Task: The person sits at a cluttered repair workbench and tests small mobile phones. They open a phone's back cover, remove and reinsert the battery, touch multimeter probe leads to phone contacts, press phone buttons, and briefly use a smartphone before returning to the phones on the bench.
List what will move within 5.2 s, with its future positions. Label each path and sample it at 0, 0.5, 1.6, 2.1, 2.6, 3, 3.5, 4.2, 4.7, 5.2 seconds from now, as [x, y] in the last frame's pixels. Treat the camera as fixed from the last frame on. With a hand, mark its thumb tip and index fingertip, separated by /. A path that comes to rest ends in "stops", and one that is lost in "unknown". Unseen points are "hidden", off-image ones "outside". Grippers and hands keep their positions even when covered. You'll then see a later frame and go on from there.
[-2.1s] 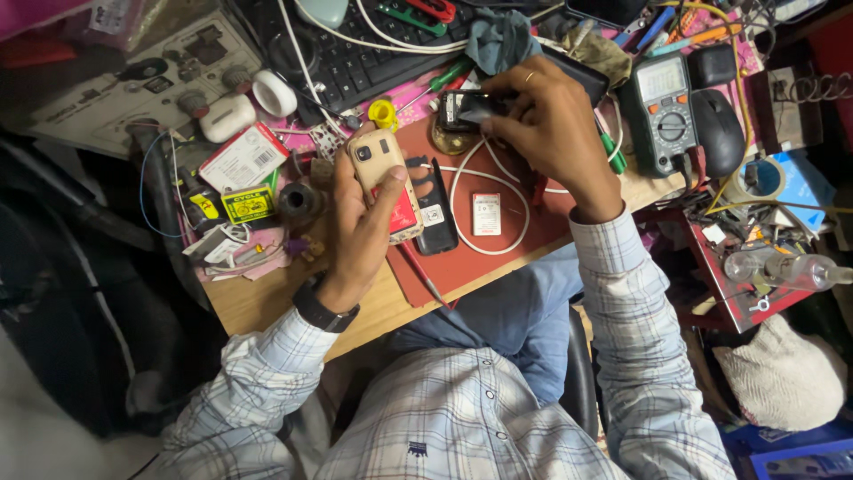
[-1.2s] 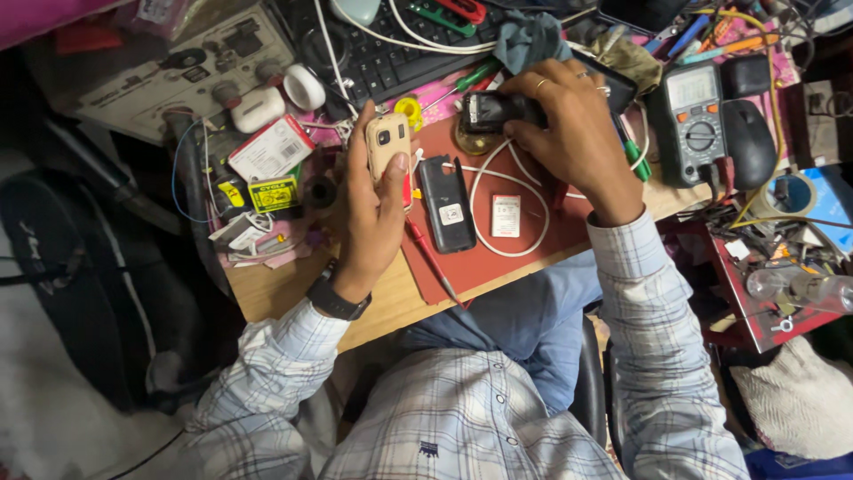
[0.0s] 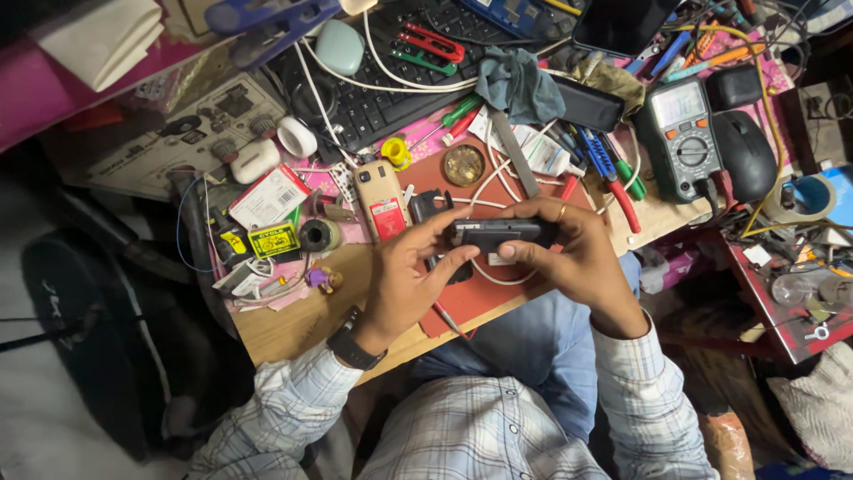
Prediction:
black keypad phone: [504, 235] [508, 241] [472, 235] [476, 235] [466, 238] [468, 223] [472, 214] [516, 281] [524, 284] [529, 286]
plain black back cover: [584, 104] [584, 104] [644, 137] [539, 231] [524, 201] [517, 244] [482, 242] [517, 282] [524, 283] [530, 284]
left hand: [472, 253]/[469, 207] [482, 273]/[481, 235] [459, 245]/[480, 222] [441, 233]/[480, 219] [437, 233]/[479, 208] [461, 252]/[465, 211] [454, 255]/[463, 209] [498, 297]/[517, 261] [503, 308]/[513, 261] [493, 309]/[508, 265]
right hand: [505, 252]/[506, 217] [518, 258]/[524, 213] [708, 115]/[706, 114] [587, 188]/[579, 186] [581, 191]/[569, 177] [550, 257]/[554, 233] [501, 271]/[513, 249] [536, 275]/[552, 253] [562, 274]/[573, 257] [543, 284]/[554, 262]

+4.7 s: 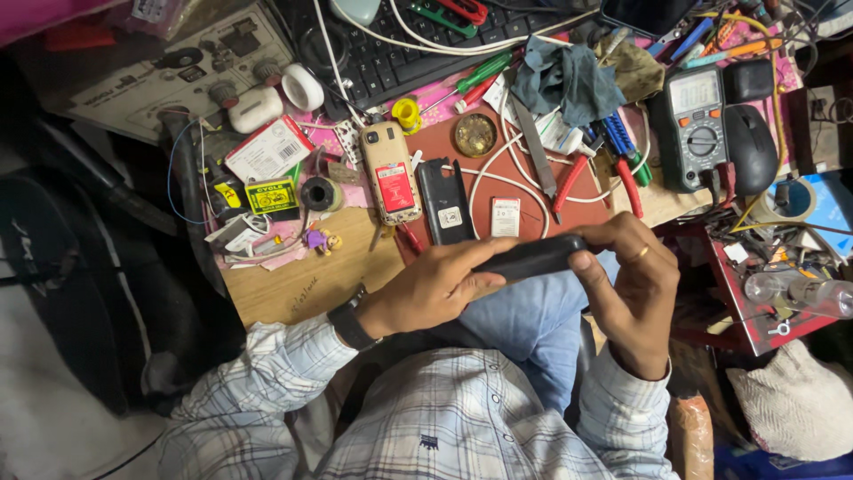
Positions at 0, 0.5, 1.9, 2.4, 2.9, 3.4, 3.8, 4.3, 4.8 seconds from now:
black keypad phone: [528, 260] [533, 262] [533, 277] [520, 293] [518, 305] [518, 304] [537, 292] [495, 288] [497, 285]
plain black back cover: [533, 257] [539, 259] [533, 277] [520, 293] [518, 305] [518, 304] [537, 292] [495, 286] [498, 283]
left hand: [504, 283]/[518, 237] [495, 282]/[516, 239] [497, 284]/[534, 251] [493, 304]/[531, 276] [495, 310]/[539, 281] [495, 310]/[542, 284] [508, 319]/[535, 267] [481, 297]/[496, 273] [481, 295]/[493, 271]
right hand: [568, 252]/[579, 236] [547, 260]/[560, 240] [541, 297]/[544, 260] [528, 302]/[527, 272] [544, 302]/[548, 276] [538, 322]/[541, 282] [549, 302]/[556, 277] [511, 292]/[524, 277] [496, 295]/[519, 270]

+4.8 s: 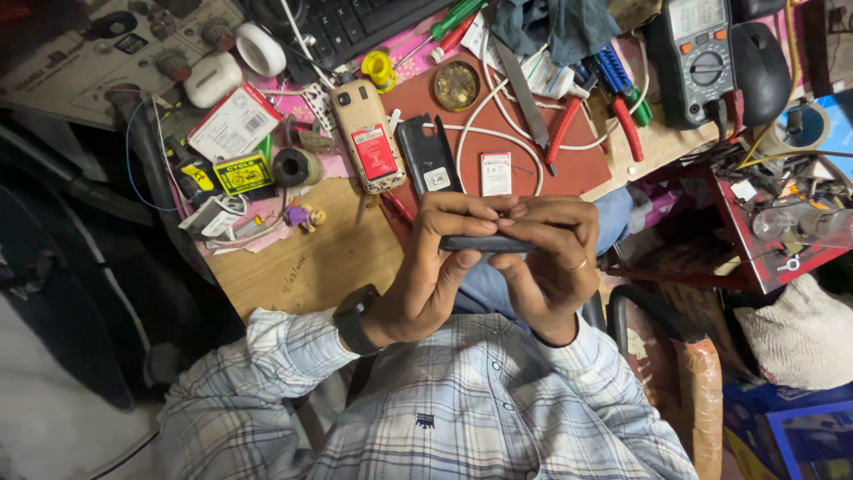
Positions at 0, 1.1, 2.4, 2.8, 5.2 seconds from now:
black keypad phone: [490, 244] [498, 248] [533, 221] [534, 192] hidden
left hand: [473, 255]/[484, 229] [470, 263]/[480, 235] [493, 242]/[507, 202] [503, 234]/[516, 177] [412, 87]/[390, 15]
right hand: [490, 255]/[512, 226] [493, 260]/[518, 223] [590, 195]/[586, 186] [580, 174]/[598, 137] [633, 273]/[639, 258]

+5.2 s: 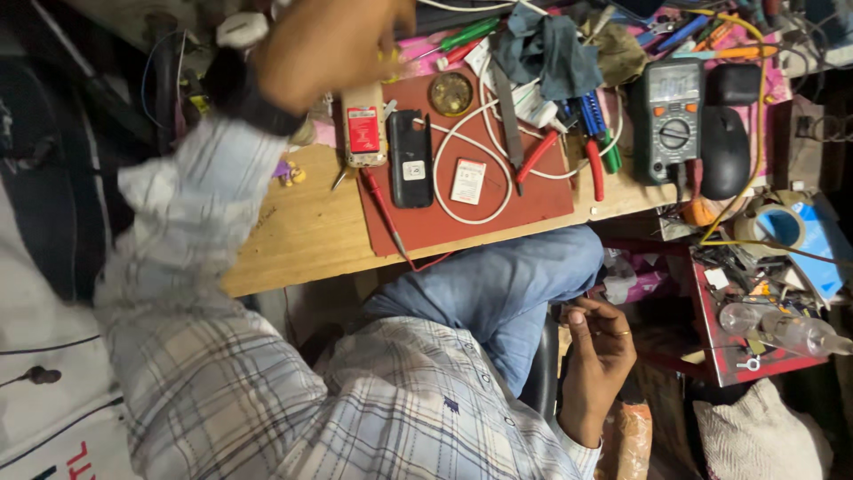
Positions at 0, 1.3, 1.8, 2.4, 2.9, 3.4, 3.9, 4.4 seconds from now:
gold phone with red battery: [364, 124] [358, 136] [465, 391] [444, 237] [430, 196] [427, 195] [429, 193] [433, 188]
black back cover with white sticker: [411, 159] [411, 159] [411, 159] [466, 162] [467, 220] [504, 223] [452, 251] [438, 250]
white charging cable: hidden [332, 47] [344, 79] stops
left hand: [404, 85]/[400, 21] [358, 130]/[347, 97] [455, 403]/[480, 398] [440, 240]/[461, 212] [435, 210]/[444, 180] [411, 182]/[444, 173] [413, 190]/[444, 173] [407, 167]/[452, 173]
right hand: [575, 313]/[584, 301] [494, 292]/[501, 281] [450, 224]/[462, 217] [492, 212]/[502, 210] [487, 254]/[503, 244] [523, 251]/[539, 236] [460, 241]/[470, 226] [460, 252]/[470, 241]

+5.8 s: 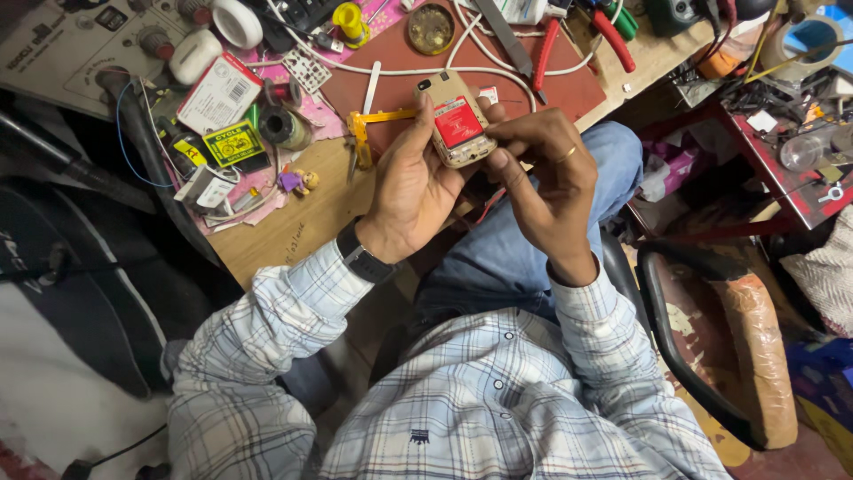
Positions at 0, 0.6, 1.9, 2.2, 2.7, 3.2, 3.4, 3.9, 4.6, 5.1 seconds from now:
gold phone with red battery: [453, 117] [442, 110] [433, 136] [434, 134] [436, 136] [437, 136] [436, 132] [407, 115] [412, 118] [418, 116]
left hand: [414, 99]/[472, 94] [407, 115]/[458, 79] [417, 161]/[462, 107] [413, 163]/[448, 79] [414, 164]/[468, 118] [417, 157]/[470, 117] [413, 145]/[452, 96] [403, 100]/[440, 82] [417, 102]/[442, 89] [423, 99]/[447, 88]
right hand: [494, 152]/[496, 132] [505, 159]/[510, 138] [502, 198]/[522, 180] [501, 199]/[521, 175] [503, 205]/[523, 179] [503, 199]/[523, 178] [500, 195]/[517, 175] [582, 79]/[588, 64] outside outside

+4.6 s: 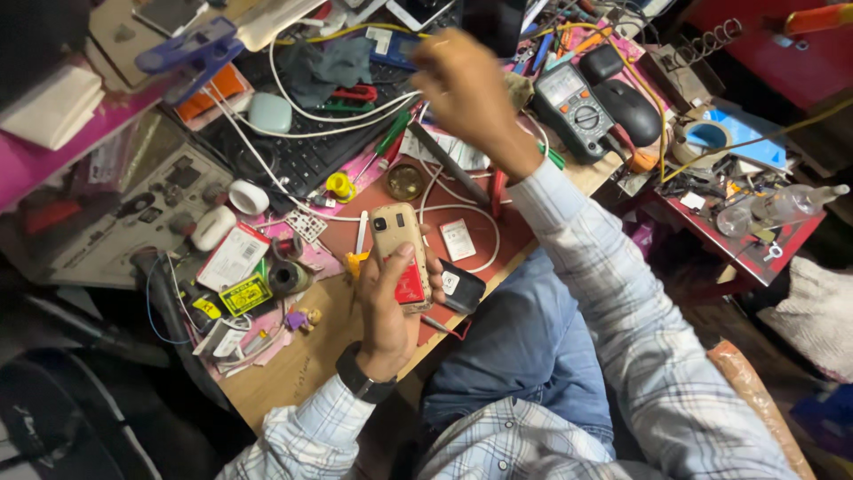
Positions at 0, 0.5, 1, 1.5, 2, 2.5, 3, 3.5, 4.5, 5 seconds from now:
black touchscreen smartphone: [492, 23] [490, 9] [489, 4] [490, 12] [487, 27] stops
looped white cable: [461, 207] [461, 207] [461, 207] [461, 207] [461, 207] [461, 207] [461, 205] [461, 208] [454, 144] [447, 174]
flat metal file: [449, 164] [449, 164] [449, 164] [449, 164] [449, 164] [449, 164] [449, 164] [449, 164] [449, 164] [397, 184]
left hand: [403, 245]/[422, 229] [408, 243]/[426, 229] [409, 239]/[426, 228] [407, 242]/[426, 226] [407, 244]/[425, 228] [412, 247]/[432, 236] [413, 247]/[430, 240] [413, 249]/[426, 247] [412, 246]/[428, 238] [405, 230]/[413, 206]
right hand: [419, 79]/[420, 53] [443, 11]/outside [447, 5]/outside [468, 57]/outside [477, 56]/outside [476, 57]/outside [476, 55]/outside [477, 64]/outside [509, 39]/[522, 31] outside

